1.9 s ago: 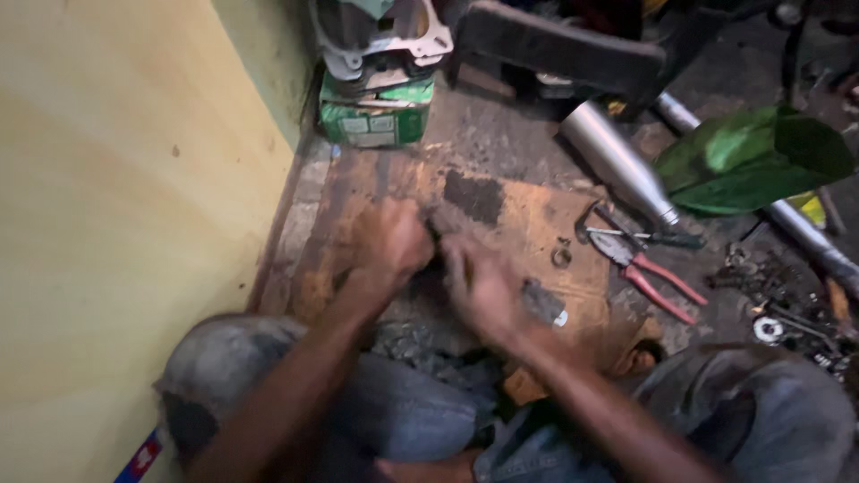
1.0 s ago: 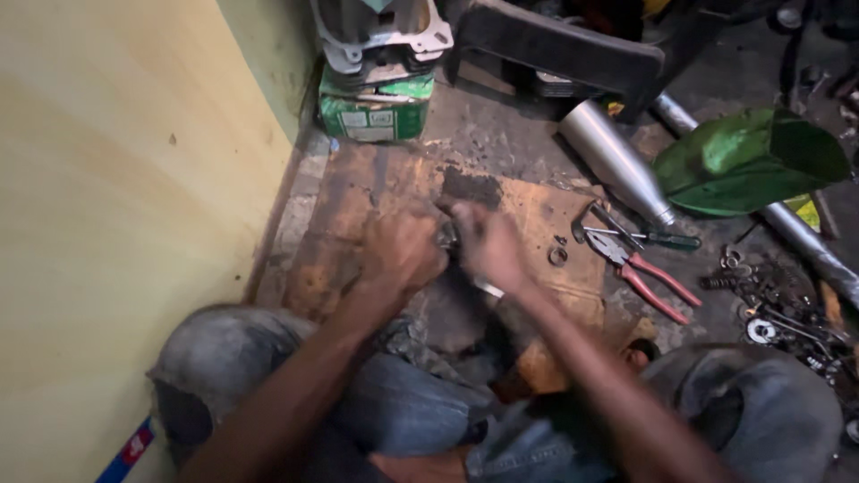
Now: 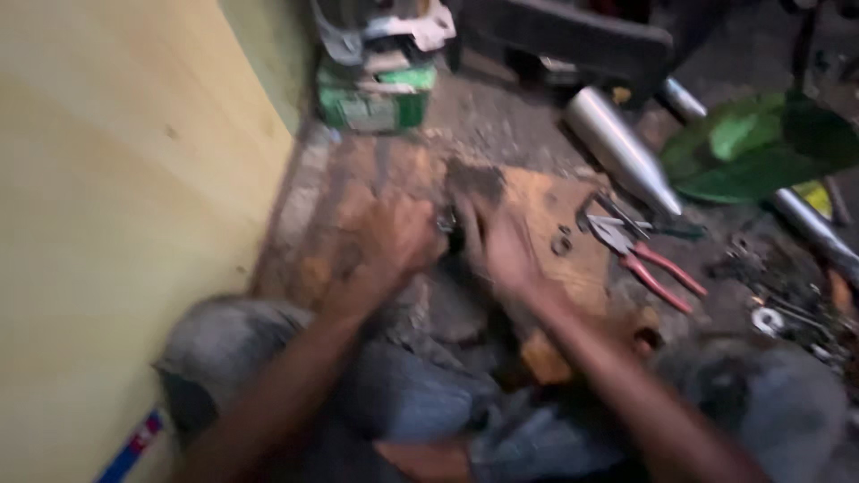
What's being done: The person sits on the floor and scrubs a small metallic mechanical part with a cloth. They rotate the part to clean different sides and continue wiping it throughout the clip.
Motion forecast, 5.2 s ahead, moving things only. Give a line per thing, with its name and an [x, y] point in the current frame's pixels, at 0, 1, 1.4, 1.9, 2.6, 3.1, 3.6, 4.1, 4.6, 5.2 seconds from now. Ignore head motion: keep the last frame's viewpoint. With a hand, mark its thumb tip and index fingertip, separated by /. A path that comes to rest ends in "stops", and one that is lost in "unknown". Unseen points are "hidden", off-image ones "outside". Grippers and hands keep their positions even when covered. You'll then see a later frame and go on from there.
round silver metal engine cover: [446, 225] [447, 249] [434, 227] [450, 240] [434, 245] [440, 251] [445, 249] [438, 243] [443, 237] [440, 248]
left hand: [436, 239]/[422, 226] [435, 242]/[428, 238] [424, 224]/[416, 221] [428, 252]/[428, 227] [435, 240]/[435, 226] [439, 249]/[436, 235] [445, 247]/[438, 237] [449, 247]/[439, 232] [441, 240]/[426, 225] [442, 251]/[437, 227]
right hand: [464, 205]/[460, 200] [458, 225]/[448, 199] [458, 231]/[448, 195] [536, 179]/[524, 164] [451, 249]/[446, 209] [456, 245]/[450, 212] [459, 246]/[450, 214] [459, 254]/[451, 220] [495, 232]/[486, 211] [455, 263]/[453, 219]

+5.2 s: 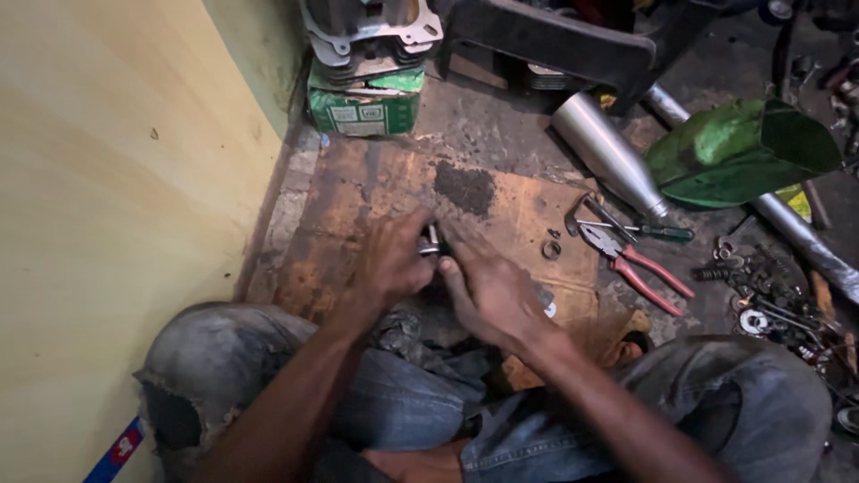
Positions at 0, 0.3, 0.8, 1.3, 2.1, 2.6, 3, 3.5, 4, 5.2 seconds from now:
round silver metal engine cover: [432, 248] [440, 253] [448, 256] [446, 258] [454, 265] [454, 272] [449, 258] [446, 259] [440, 256] [437, 255]
left hand: [434, 252]/[429, 227] [433, 258]/[424, 229] [438, 258]/[427, 233] [442, 257]/[430, 232] [449, 275]/[440, 241] [454, 281]/[444, 244] [467, 269]/[443, 230] [439, 253]/[421, 229] [458, 265]/[430, 239] [442, 251]/[429, 228]
right hand: [448, 264]/[446, 220] [466, 279]/[452, 232] [470, 282]/[464, 231] [471, 280]/[461, 229] [464, 280]/[456, 237] [462, 279]/[456, 239] [471, 280]/[459, 254] [481, 305]/[469, 290] [463, 275]/[451, 237] [470, 281]/[453, 237]

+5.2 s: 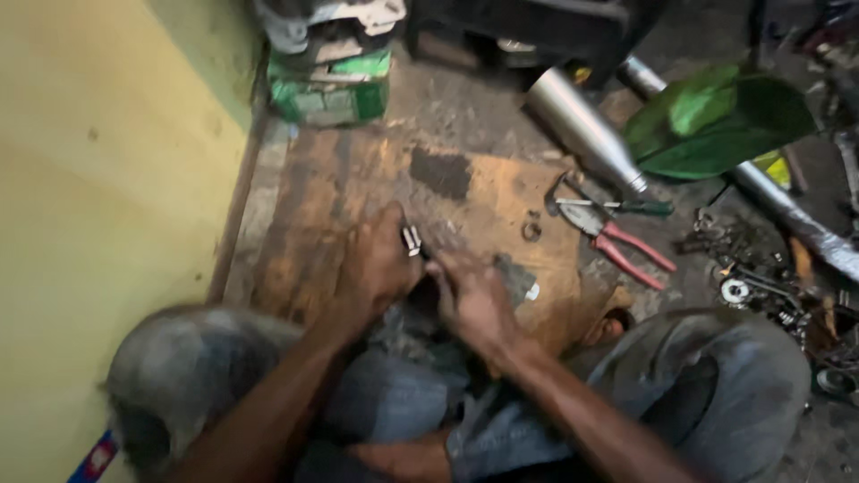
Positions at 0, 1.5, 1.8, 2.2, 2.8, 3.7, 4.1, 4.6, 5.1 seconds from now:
round silver metal engine cover: [413, 247] [412, 234] [401, 230] [390, 247] [408, 257] [413, 235] [413, 234] [426, 231] [426, 224]
small dark blue-grey scouring cloth: hidden [447, 248] [431, 247] [438, 234] [421, 193] [442, 213] hidden hidden hidden
left hand: [418, 243]/[404, 220] [413, 219]/[397, 185] [412, 207]/[391, 173] [378, 200]/[400, 188] [391, 217]/[431, 225] [424, 249]/[445, 189] [426, 252]/[452, 199] [427, 264]/[440, 187] [436, 262]/[450, 184]
right hand: [446, 272]/[426, 228] [456, 239]/[446, 230] [440, 243]/[426, 230] [454, 233]/[442, 215] [441, 234]/[413, 206] [458, 228]/[433, 220] [459, 229]/[429, 230] [456, 241]/[439, 221] [464, 219]/[437, 212]

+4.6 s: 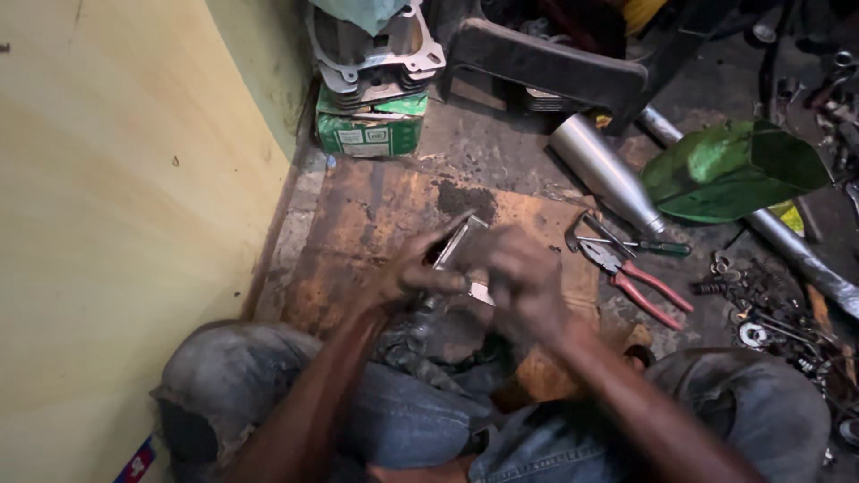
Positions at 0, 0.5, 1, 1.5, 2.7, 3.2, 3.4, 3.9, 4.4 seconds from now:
round silver metal engine cover: [455, 255] [456, 248] [459, 247] [453, 251] [454, 251] [445, 238] [460, 248] [448, 235] [447, 236]
left hand: [458, 286]/[468, 213] [466, 285]/[478, 211] [457, 287]/[476, 204] [439, 298]/[472, 202] [450, 294]/[471, 197] [468, 288]/[440, 176] [481, 308]/[450, 189] [468, 267]/[439, 184] [463, 254]/[433, 177]
right hand: [487, 265]/[472, 246] [495, 244]/[471, 237] [493, 267]/[489, 280] [479, 265]/[484, 269] [527, 235]/[498, 224] [472, 260]/[466, 229] [482, 248]/[474, 271] [455, 270]/[470, 228] [422, 316]/[461, 220]

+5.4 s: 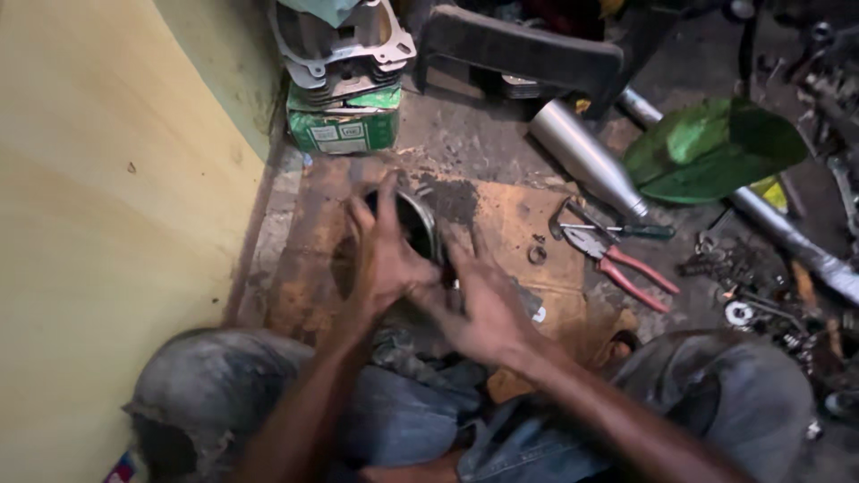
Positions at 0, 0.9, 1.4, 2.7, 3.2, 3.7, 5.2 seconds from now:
round silver metal engine cover: [413, 235] [427, 244] [431, 240] [437, 270] [440, 285] [422, 276] [449, 302]
small dark blue-grey scouring cloth: hidden hidden hidden [477, 212] [480, 213] [507, 228] [487, 224]
left hand: [433, 268]/[387, 181] [443, 271]/[429, 202] [446, 284]/[410, 189] [465, 285]/[478, 230] [470, 286]/[478, 258] [437, 264]/[446, 230] [464, 283]/[476, 271]
right hand: [411, 294]/[448, 218] [411, 299]/[464, 249] [434, 265]/[450, 232] [458, 215]/[471, 211] [470, 213]/[478, 214] [502, 199]/[514, 204] [467, 219]/[476, 218]

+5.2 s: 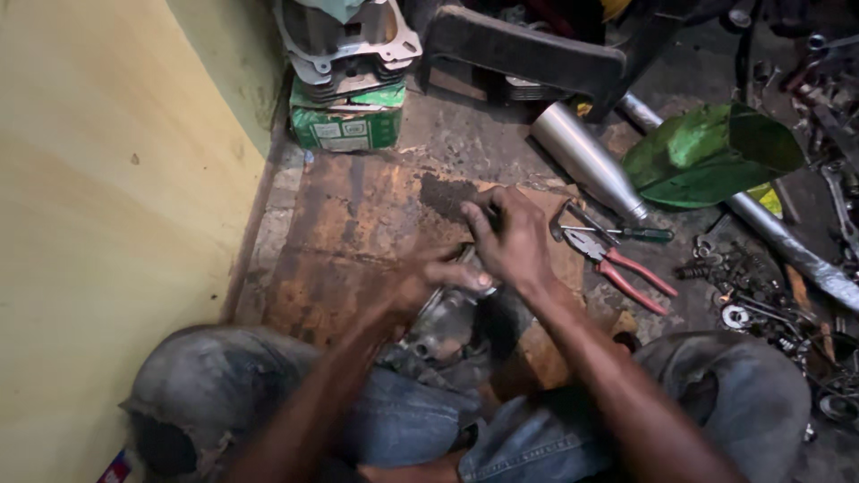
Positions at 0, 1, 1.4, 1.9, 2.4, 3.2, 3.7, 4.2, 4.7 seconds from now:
round silver metal engine cover: [450, 295] [428, 274] [429, 282] [427, 284] [424, 287] [406, 272] [420, 264] [428, 252] [431, 254]
small dark blue-grey scouring cloth: [489, 217] [482, 230] [482, 260] [492, 270] [491, 271] [503, 240] [489, 223] [464, 234] [463, 247]
left hand: [466, 276]/[477, 265] [444, 264]/[451, 254] [455, 276]/[467, 254] [447, 285]/[457, 262] [441, 286]/[457, 265] [421, 257]/[444, 238] [398, 268]/[447, 227] [434, 284]/[452, 198] [438, 299]/[446, 205]
right hand: [468, 212]/[477, 212] [464, 229]/[470, 225] [465, 236]/[472, 234] [474, 253]/[474, 241] [473, 255]/[473, 244] [487, 223]/[488, 222] [487, 197]/[486, 188] [447, 240]/[466, 211] [457, 249]/[462, 251]

